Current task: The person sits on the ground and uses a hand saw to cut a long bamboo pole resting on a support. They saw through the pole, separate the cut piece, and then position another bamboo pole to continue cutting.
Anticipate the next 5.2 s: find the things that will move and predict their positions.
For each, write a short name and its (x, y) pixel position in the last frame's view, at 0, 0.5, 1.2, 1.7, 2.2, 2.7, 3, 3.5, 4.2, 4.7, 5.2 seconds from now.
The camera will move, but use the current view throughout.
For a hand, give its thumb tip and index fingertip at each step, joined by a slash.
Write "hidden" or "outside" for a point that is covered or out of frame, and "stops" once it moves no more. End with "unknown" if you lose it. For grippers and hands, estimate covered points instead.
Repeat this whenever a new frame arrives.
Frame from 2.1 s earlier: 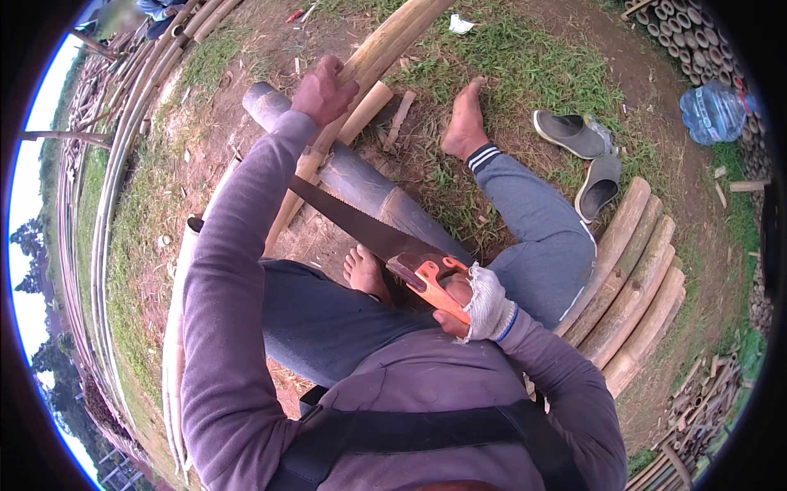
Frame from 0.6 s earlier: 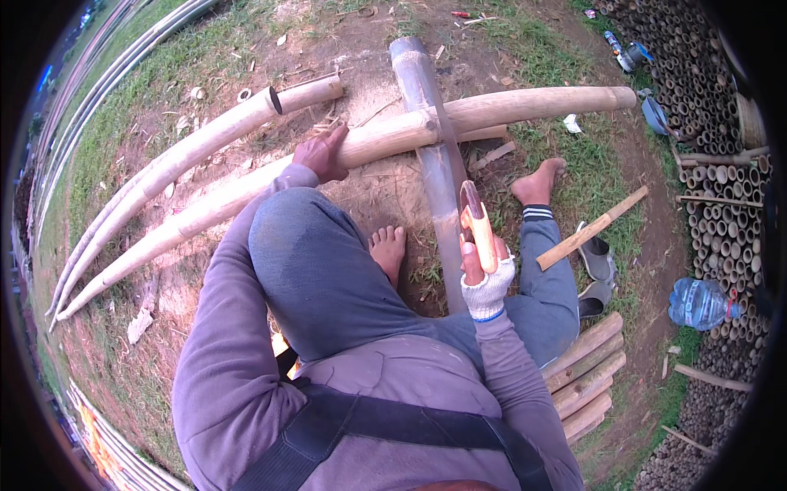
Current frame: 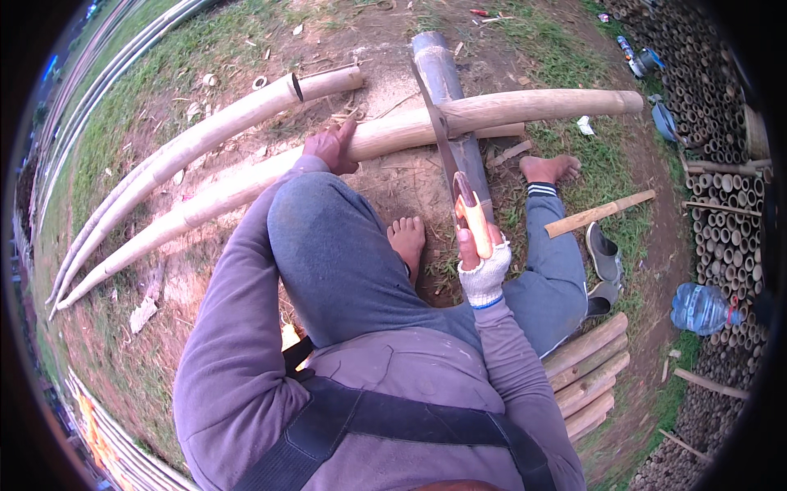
hand saw with orange handle: (456, 172) (456, 182) (461, 207) (464, 225) (467, 226) (456, 199) (447, 124) (451, 153) (437, 114) (437, 112) (442, 136)
right hand: (461, 230)/(469, 225) (470, 243)/(483, 220) (469, 269)/(484, 246) (475, 300)/(494, 274) (475, 300)/(492, 274) (462, 267)/(480, 241) (449, 173)/(464, 159) (460, 211)/(473, 190) (442, 152)/(456, 139) (447, 152)/(461, 135) (466, 183)/(474, 166)

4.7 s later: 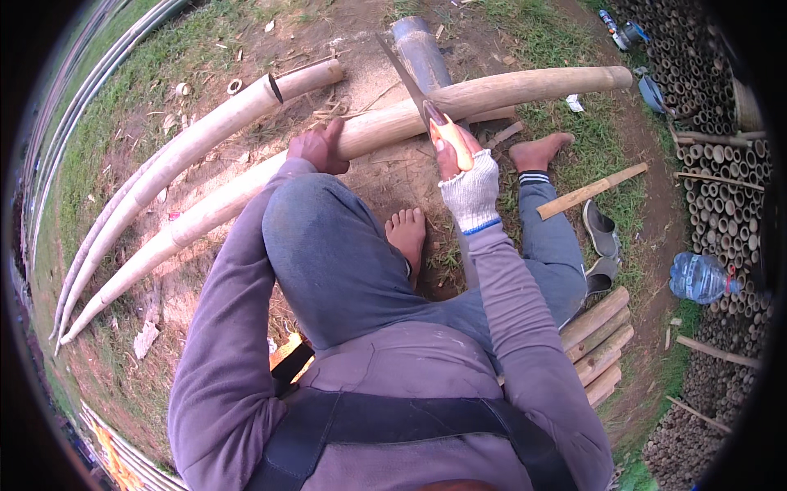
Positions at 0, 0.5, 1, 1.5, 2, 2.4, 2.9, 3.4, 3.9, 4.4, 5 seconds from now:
hand saw with orange handle: (424, 104) (432, 129) (450, 171) (459, 205) (465, 221) (425, 111) (418, 103) (447, 167) (475, 211) (476, 224) (477, 226)
long bamboo pole: (240, 190) (245, 191) (244, 195) (241, 198) (240, 198) (257, 185) (241, 193) (242, 197) (248, 192) stops
right hand: (439, 145)/(451, 125) (461, 176)/(468, 156) (481, 242)/(486, 218) (486, 275)/(490, 249) (489, 296)/(493, 269) (435, 161)/(452, 153) (435, 122)/(445, 122) (480, 231)/(486, 228) (498, 287)/(500, 279) (495, 308)/(498, 301) (493, 304)/(504, 300)

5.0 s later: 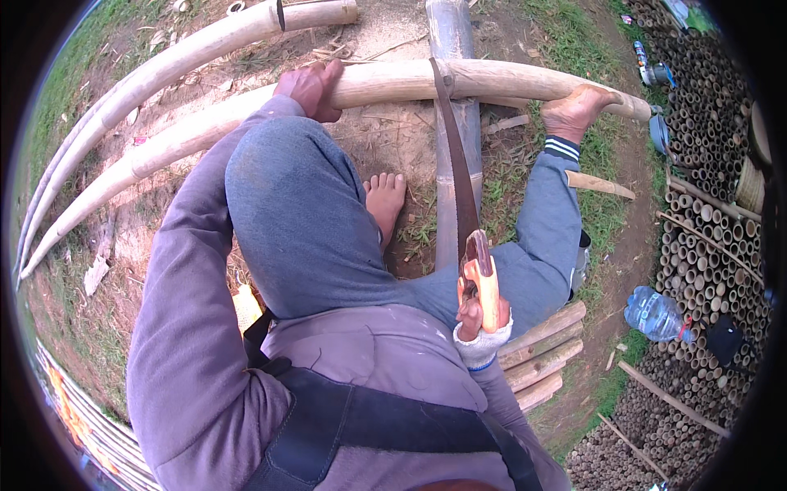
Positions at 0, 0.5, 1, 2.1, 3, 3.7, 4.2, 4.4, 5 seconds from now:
hand saw with orange handle: (467, 211) (466, 213) (456, 170) (450, 132) (443, 61) (442, 74) (441, 62) (462, 186) (465, 202)
right hand: (466, 298)/(477, 294) (472, 304)/(474, 299) (470, 257)/(473, 254) (464, 210)/(475, 210) (466, 156)/(475, 157) (459, 120)/(467, 123) (450, 96)/(462, 103) (478, 270)/(486, 272) (477, 276)/(485, 278)

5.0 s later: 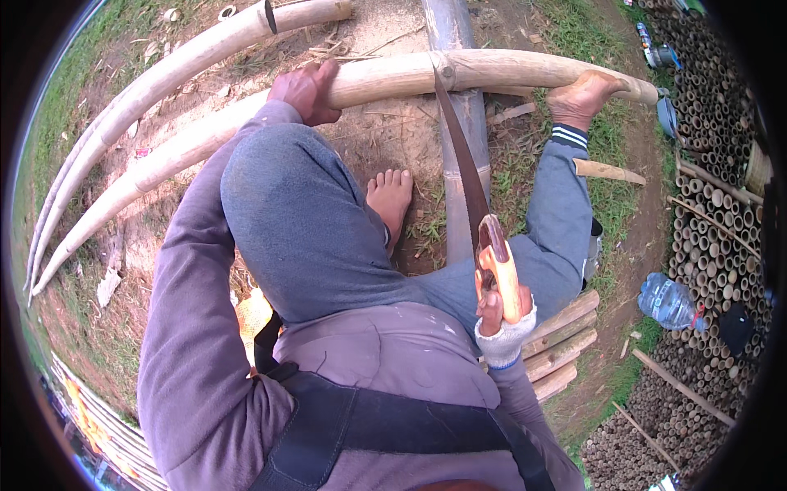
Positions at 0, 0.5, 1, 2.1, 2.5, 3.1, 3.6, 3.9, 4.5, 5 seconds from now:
hand saw with orange handle: (475, 200) (462, 169) (452, 130) (459, 121) (456, 127) (460, 156) (450, 115) (451, 123) (447, 96) (456, 148)
right hand: (488, 276)/(496, 277) (482, 253)/(491, 256) (473, 198)/(481, 201) (474, 202)/(480, 203) (475, 196)/(483, 199) (481, 234)/(487, 236) (467, 173)/(476, 175) (470, 186)/(477, 191) (462, 146)/(469, 154) (472, 213)/(478, 218)

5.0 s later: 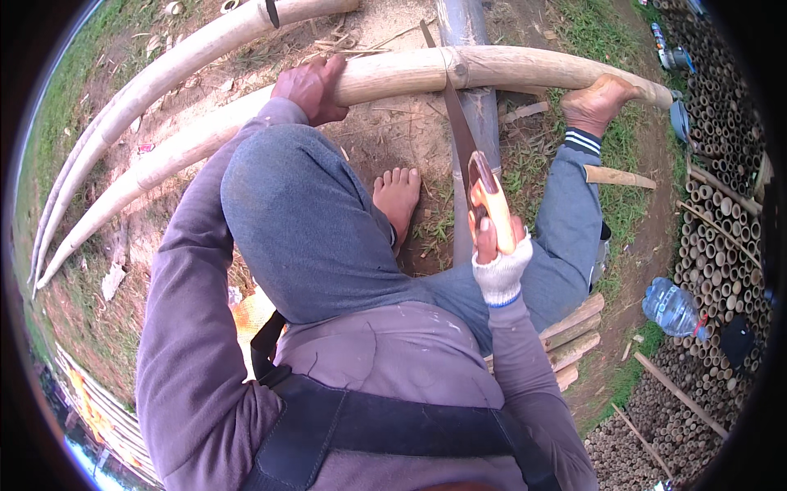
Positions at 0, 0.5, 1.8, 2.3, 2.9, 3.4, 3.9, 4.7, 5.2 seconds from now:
hand saw with orange handle: (467, 150) (480, 199) (456, 66) (455, 81) (459, 67) (455, 95) (469, 147) (458, 138) (603, 281)
long bamboo pole: (221, 124) (225, 120) (216, 127) (215, 126) (219, 120) (214, 117) (206, 120) (199, 124) (297, 115)
left hand: (339, 107)/(338, 64) (341, 104)/(341, 62) (342, 102)/(344, 56) (346, 105)/(344, 64) (345, 100)/(347, 56) (341, 103)/(342, 57) (333, 101)/(333, 45) (329, 108)/(329, 58) (362, 107)/(361, 59)
right hand: (482, 218)/(487, 223) (488, 269)/(493, 270) (459, 111)/(471, 118) (461, 134)/(471, 141) (461, 108)/(472, 117) (462, 147)/(470, 152) (479, 220)/(485, 217) (459, 202)/(472, 201) (577, 311)/(577, 311)

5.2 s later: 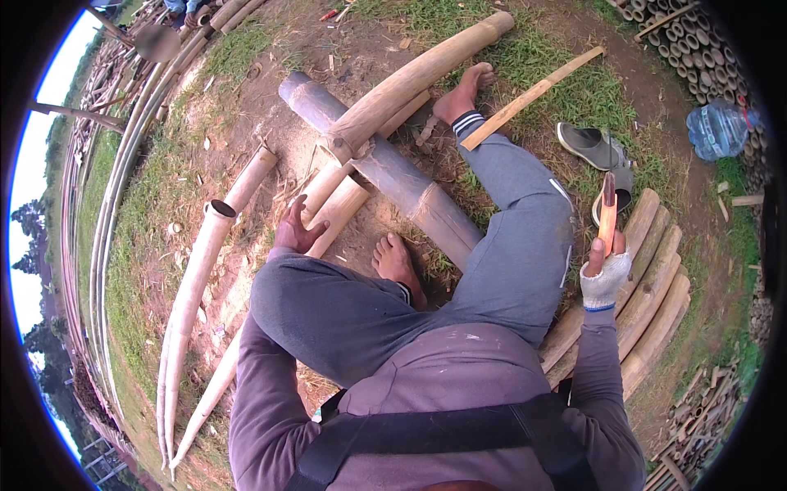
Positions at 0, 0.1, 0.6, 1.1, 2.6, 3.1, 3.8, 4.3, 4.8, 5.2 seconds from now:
hand saw with orange handle: (609, 184) (607, 187) (583, 210) stops
short cut bamboo section: (416, 79) (416, 79) (425, 73) (461, 132) (642, 327) (654, 283) hidden hidden hidden hidden
left hand: (326, 224)/(302, 194) (317, 204)/(294, 168) (361, 165)/(334, 135) (414, 228)/(418, 222) (440, 202)/(444, 155) (485, 218)/(495, 188) (493, 223)/(498, 208) (491, 228)/(496, 211) stops
right hand: (595, 237)/(602, 236) (596, 232)/(600, 231) (560, 184)/(569, 175) (472, 106)/(448, 109) (622, 325)/(638, 329) (554, 147)/(580, 131) (458, 98)/(483, 69) (444, 96)/(473, 63) (440, 98)/(471, 63) (445, 93)/(477, 60)

